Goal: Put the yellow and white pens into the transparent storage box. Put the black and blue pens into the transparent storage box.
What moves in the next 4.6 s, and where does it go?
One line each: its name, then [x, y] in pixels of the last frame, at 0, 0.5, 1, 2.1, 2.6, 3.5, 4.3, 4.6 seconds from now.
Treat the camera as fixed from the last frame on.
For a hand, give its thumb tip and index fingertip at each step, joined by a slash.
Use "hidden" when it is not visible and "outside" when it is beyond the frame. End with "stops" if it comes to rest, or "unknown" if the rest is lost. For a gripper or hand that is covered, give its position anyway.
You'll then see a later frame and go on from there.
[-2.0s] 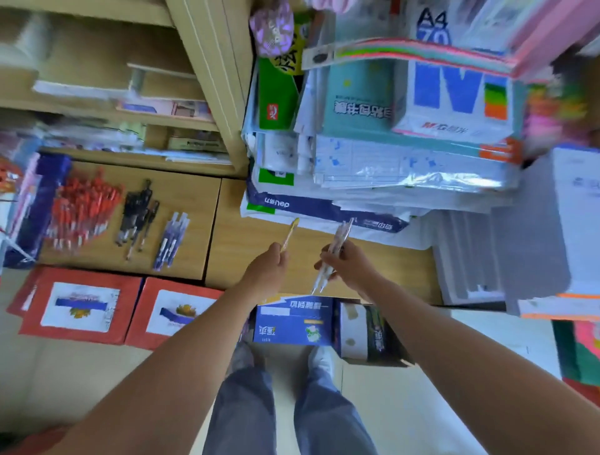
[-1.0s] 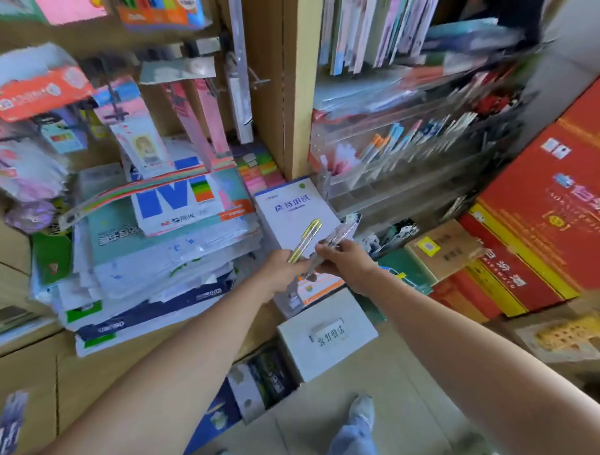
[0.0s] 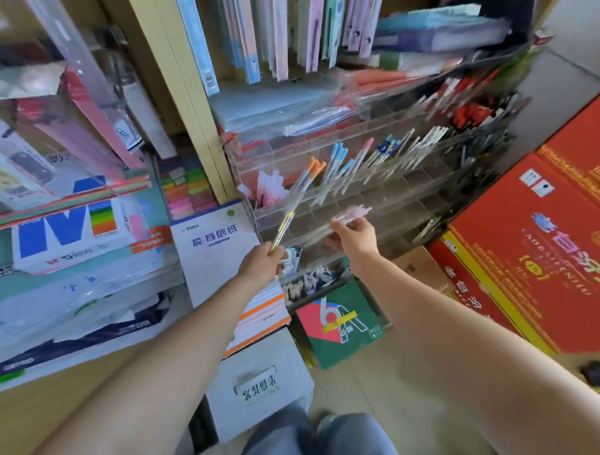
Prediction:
yellow pens: [281, 232] [254, 234] [275, 225] [313, 224] [303, 230] hidden hidden hidden
white pens: [336, 224] [286, 224] [290, 225] [286, 230] [286, 230] hidden hidden hidden
left hand: [279, 245]/[285, 255] [253, 250]/[261, 259] [273, 244]/[273, 255] [296, 260]/[284, 236] [207, 299]/[208, 298] outside outside outside
right hand: [331, 220]/[335, 220] [286, 218]/[289, 222] [297, 218]/[301, 214] [322, 217]/[325, 206] [229, 273]/[223, 275] outside outside outside

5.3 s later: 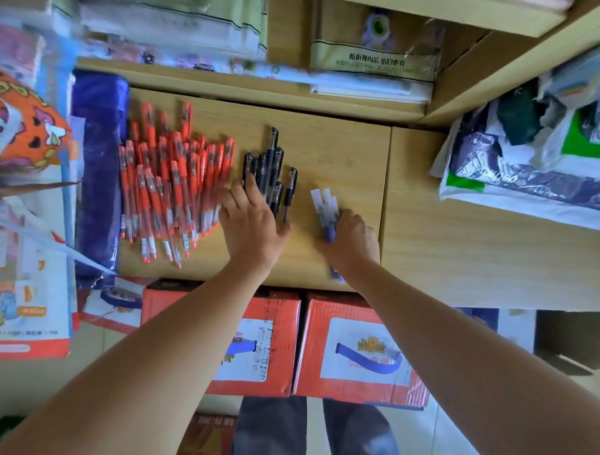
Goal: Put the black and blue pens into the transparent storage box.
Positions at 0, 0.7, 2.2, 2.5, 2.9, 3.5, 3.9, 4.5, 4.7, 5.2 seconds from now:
black pens: [268, 181] [273, 178] outside outside outside outside outside outside outside outside
blue pens: [329, 227] [348, 227] outside outside outside outside outside outside outside outside
left hand: [290, 220]/[246, 176] [280, 209]/[252, 185] outside outside outside outside outside outside outside outside
right hand: [318, 240]/[340, 223] [340, 228]/[347, 229] outside outside outside outside outside outside outside outside

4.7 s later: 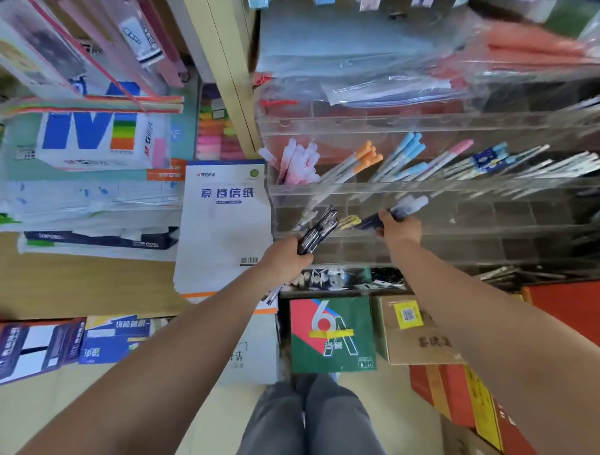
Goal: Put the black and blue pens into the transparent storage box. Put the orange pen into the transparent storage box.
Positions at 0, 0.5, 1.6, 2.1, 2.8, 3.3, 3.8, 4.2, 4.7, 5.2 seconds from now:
black pens: [306, 246] [320, 244] [434, 241] [470, 205] [429, 211] [419, 212] [417, 214] [417, 214] hidden hidden
blue pens: [392, 214] [374, 214] [374, 214] [374, 214] [374, 214] [374, 214] [374, 214] [374, 214] hidden hidden
left hand: [309, 255]/[307, 253] [319, 260]/[314, 257] [424, 272]/[418, 265] [391, 263]/[378, 221] [375, 260]/[372, 222] [375, 259]/[372, 222] [376, 260]/[373, 223] [335, 263]/[336, 258] [36, 387]/[46, 379] outside
right hand: [381, 209]/[383, 220] [382, 217]/[394, 221] [422, 229]/[433, 237] [461, 194]/[469, 202] [416, 203]/[419, 203] [413, 215]/[430, 202] [426, 216]/[436, 199] [372, 242]/[367, 241] [88, 343]/[77, 343] outside

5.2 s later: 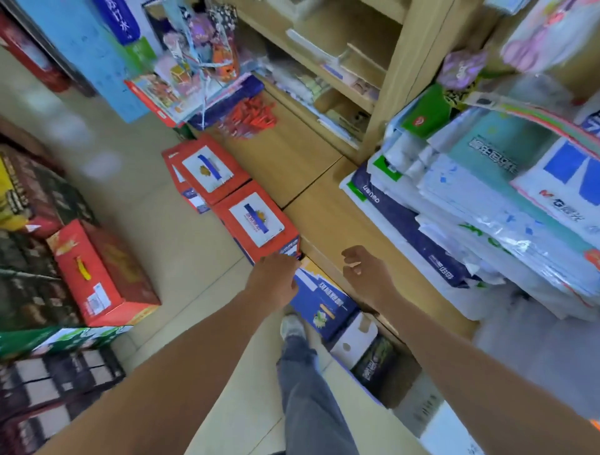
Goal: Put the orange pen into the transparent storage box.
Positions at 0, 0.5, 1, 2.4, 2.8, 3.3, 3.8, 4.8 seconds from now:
bunch of orange pens: hidden hidden hidden [263, 121] [260, 121] [259, 125] [266, 112] [411, 391]
bunch of orange pens: hidden hidden hidden [241, 120] [237, 117] [234, 115] [246, 105] [379, 334]
left hand: [294, 276]/[294, 267] [242, 177]/[246, 166] [218, 127]/[224, 121] [241, 122]/[241, 118] [236, 114]/[234, 116] [238, 120]/[237, 118] [253, 113]/[246, 113] [385, 350]/[378, 348]
right hand: [348, 268]/[344, 255] [284, 186]/[284, 180] [250, 141]/[254, 144] [265, 132]/[267, 135] [264, 133]/[263, 137] [262, 135]/[261, 139] [271, 122]/[268, 126] [409, 373]/[393, 378]

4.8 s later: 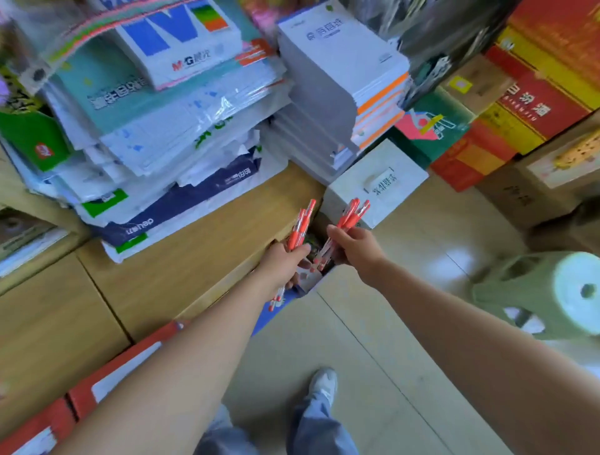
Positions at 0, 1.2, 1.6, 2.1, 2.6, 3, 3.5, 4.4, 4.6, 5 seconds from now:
bunch of orange pens: [341, 231] [529, 3] outside outside outside stops
bunch of orange pens: [293, 248] [504, 10] outside outside outside outside outside outside outside outside
left hand: [308, 246]/[305, 251] [509, 21]/[506, 29] outside/[462, 0] outside outside outside outside [465, 7]/outside [471, 2]/outside [467, 24]/[459, 28]
right hand: [327, 227]/[331, 243] [514, 0]/[514, 11] outside outside outside outside outside outside outside [464, 27]/[468, 22]

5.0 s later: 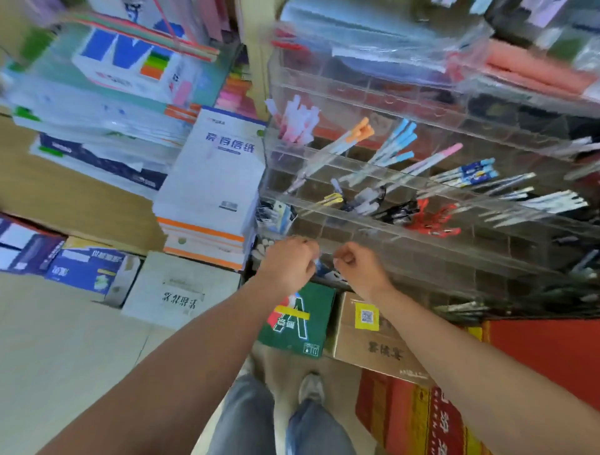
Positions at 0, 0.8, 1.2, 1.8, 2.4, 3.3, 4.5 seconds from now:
left hand: [310, 257]/[314, 255] outside outside outside outside outside outside
right hand: [336, 262]/[334, 260] [6, 250]/[12, 236] outside outside outside outside outside

